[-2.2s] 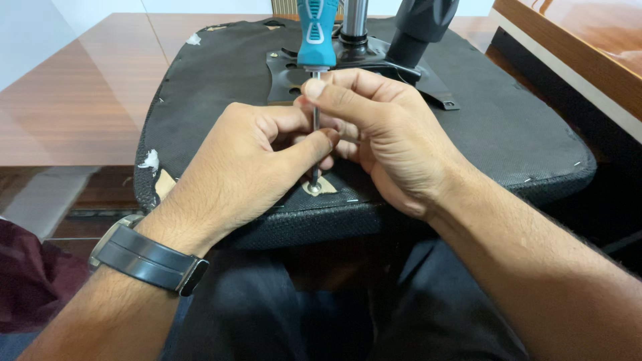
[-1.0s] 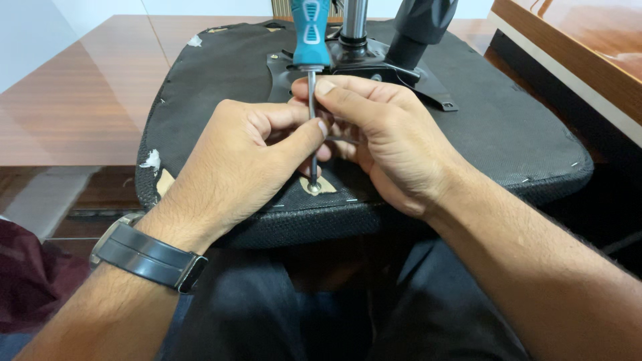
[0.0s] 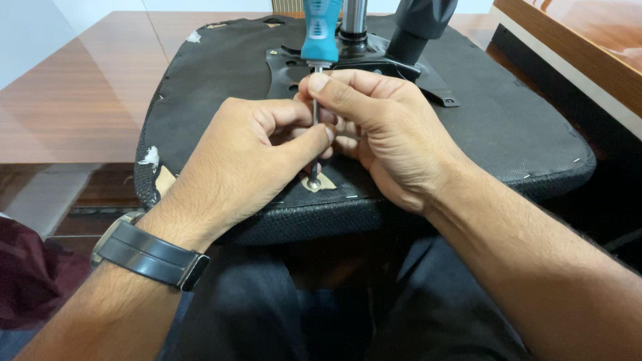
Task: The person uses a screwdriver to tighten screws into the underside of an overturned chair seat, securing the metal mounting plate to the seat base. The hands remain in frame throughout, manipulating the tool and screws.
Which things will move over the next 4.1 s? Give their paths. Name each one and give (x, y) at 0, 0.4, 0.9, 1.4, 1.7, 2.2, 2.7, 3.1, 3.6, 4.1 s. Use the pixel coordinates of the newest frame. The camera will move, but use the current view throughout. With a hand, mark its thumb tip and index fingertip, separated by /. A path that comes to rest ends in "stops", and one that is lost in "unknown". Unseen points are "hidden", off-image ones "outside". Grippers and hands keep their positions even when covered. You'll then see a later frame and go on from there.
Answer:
right hand: (318, 80)/(306, 102) (322, 83)/(296, 94) (319, 84)/(294, 93) (315, 89)/(313, 101) (316, 87)/(317, 93) (315, 90)/(306, 103) (321, 80)/(306, 106) (318, 82)/(308, 109) (322, 82)/(302, 96) (327, 80)/(300, 95)

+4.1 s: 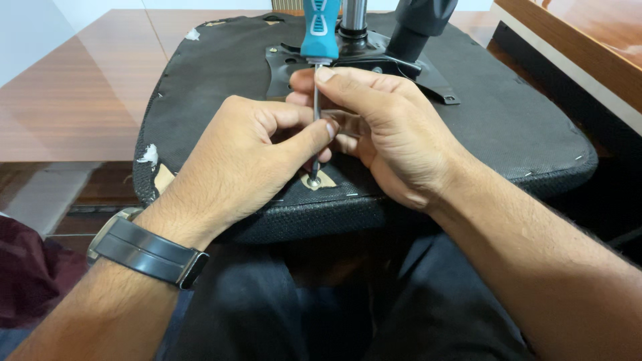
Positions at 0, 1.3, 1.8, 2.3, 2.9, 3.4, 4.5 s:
left hand: (331, 124)/(337, 145) (328, 133)/(331, 141) (328, 134)/(331, 145) (329, 132)/(334, 142) (325, 137)/(325, 154) (328, 134)/(330, 152) (328, 131)/(333, 149)

